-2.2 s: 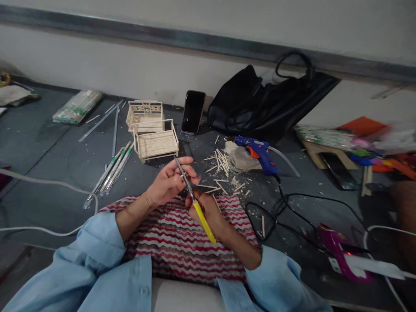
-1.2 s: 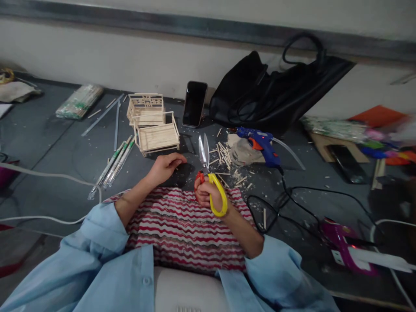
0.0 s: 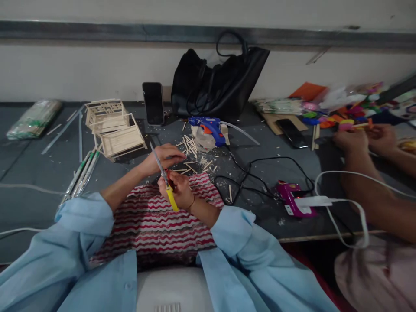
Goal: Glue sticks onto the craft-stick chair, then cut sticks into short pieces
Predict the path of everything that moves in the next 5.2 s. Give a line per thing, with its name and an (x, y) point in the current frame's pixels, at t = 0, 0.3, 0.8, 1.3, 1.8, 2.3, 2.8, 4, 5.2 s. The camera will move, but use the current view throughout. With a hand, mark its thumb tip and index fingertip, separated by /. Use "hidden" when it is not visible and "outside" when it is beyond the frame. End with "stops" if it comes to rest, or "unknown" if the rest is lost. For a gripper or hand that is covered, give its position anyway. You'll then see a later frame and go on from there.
scissors with yellow and red handles: (166, 181) (162, 175) (164, 173) (149, 193) (149, 208) (164, 200) (176, 182) (165, 172) (168, 175)
short wooden stick: hidden hidden hidden hidden hidden hidden (160, 157) (142, 151) (144, 151)
left hand: (184, 160)/(186, 159) (210, 168)/(213, 168) (213, 170)/(212, 172) (157, 162)/(158, 163) (152, 170)/(153, 170) (201, 168)/(199, 169) (160, 157)/(158, 157) (142, 146)/(135, 144) (136, 146)/(146, 140)
right hand: (160, 183)/(165, 187) (162, 182)/(164, 180) (163, 180)/(164, 175) (153, 194)/(156, 192) (154, 209)/(159, 205) (164, 202)/(172, 200) (165, 183)/(168, 186) (155, 178)/(161, 183) (161, 182)/(163, 186)

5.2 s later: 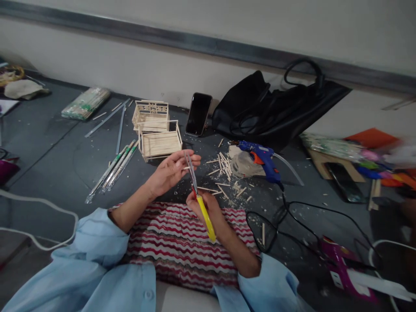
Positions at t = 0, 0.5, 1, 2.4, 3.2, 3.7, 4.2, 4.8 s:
left hand: (183, 162)/(191, 155) (181, 168)/(189, 168) (181, 171)/(187, 169) (189, 171)/(189, 170) (187, 170)/(187, 176) (186, 170)/(185, 177) (184, 164)/(187, 165) (184, 168)/(190, 165)

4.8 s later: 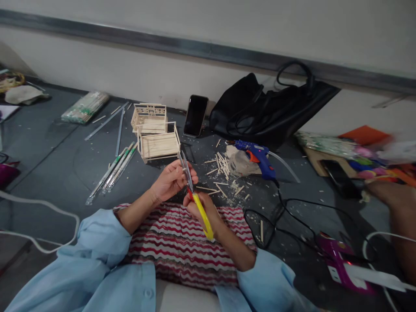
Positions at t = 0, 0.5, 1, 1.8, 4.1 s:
short wooden stick: (185, 170) (185, 171) (188, 175) (181, 161) (182, 169)

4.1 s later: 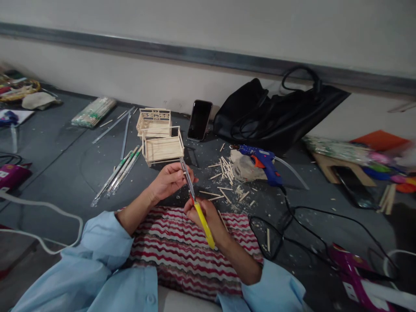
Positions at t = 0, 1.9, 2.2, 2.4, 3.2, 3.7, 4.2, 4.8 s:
left hand: (183, 173)/(188, 171) (185, 178)/(187, 181) (184, 178)/(185, 183) (185, 177)/(187, 181) (188, 174)/(184, 179) (184, 173)/(190, 175) stops
right hand: (186, 211)/(182, 210) (189, 212)/(188, 212) (190, 213)/(190, 213) (190, 212)/(190, 211) (188, 208)/(191, 211) (187, 212)/(183, 212) stops

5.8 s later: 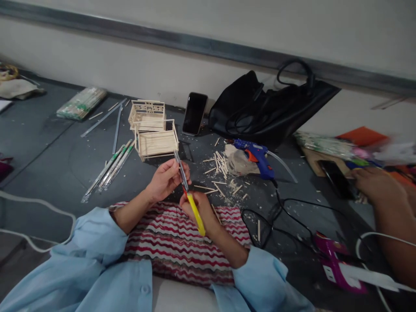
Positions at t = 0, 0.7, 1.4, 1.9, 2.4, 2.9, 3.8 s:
scissors with yellow and red handles: (187, 192) (197, 184) (198, 183) (198, 181) stops
craft-stick chair with plain rails: (157, 141) (157, 141) (157, 141) (157, 141) (155, 140) (147, 132) (148, 120)
left hand: (181, 162)/(185, 167) (170, 152)/(183, 166) (172, 156)/(187, 158) (180, 161)/(186, 160) (157, 152)/(161, 149) (149, 149)/(152, 146) (176, 140)/(180, 138)
right hand: (181, 202)/(184, 205) (189, 201)/(187, 198) (189, 199)/(187, 196) stops

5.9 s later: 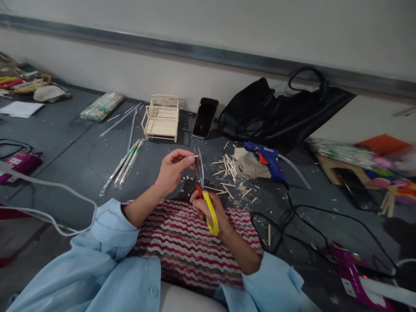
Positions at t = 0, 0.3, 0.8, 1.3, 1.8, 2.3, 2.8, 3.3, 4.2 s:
short wooden stick: (195, 156) (197, 158) (199, 161) (194, 163) (193, 166) (195, 166) stops
left hand: (195, 158)/(192, 156) (196, 159)/(193, 158) (198, 162)/(196, 162) (191, 157)/(198, 157) (193, 163)/(196, 165) (195, 165)/(198, 167) (197, 167)/(194, 164) (194, 167)/(197, 168) (196, 167)/(198, 170)

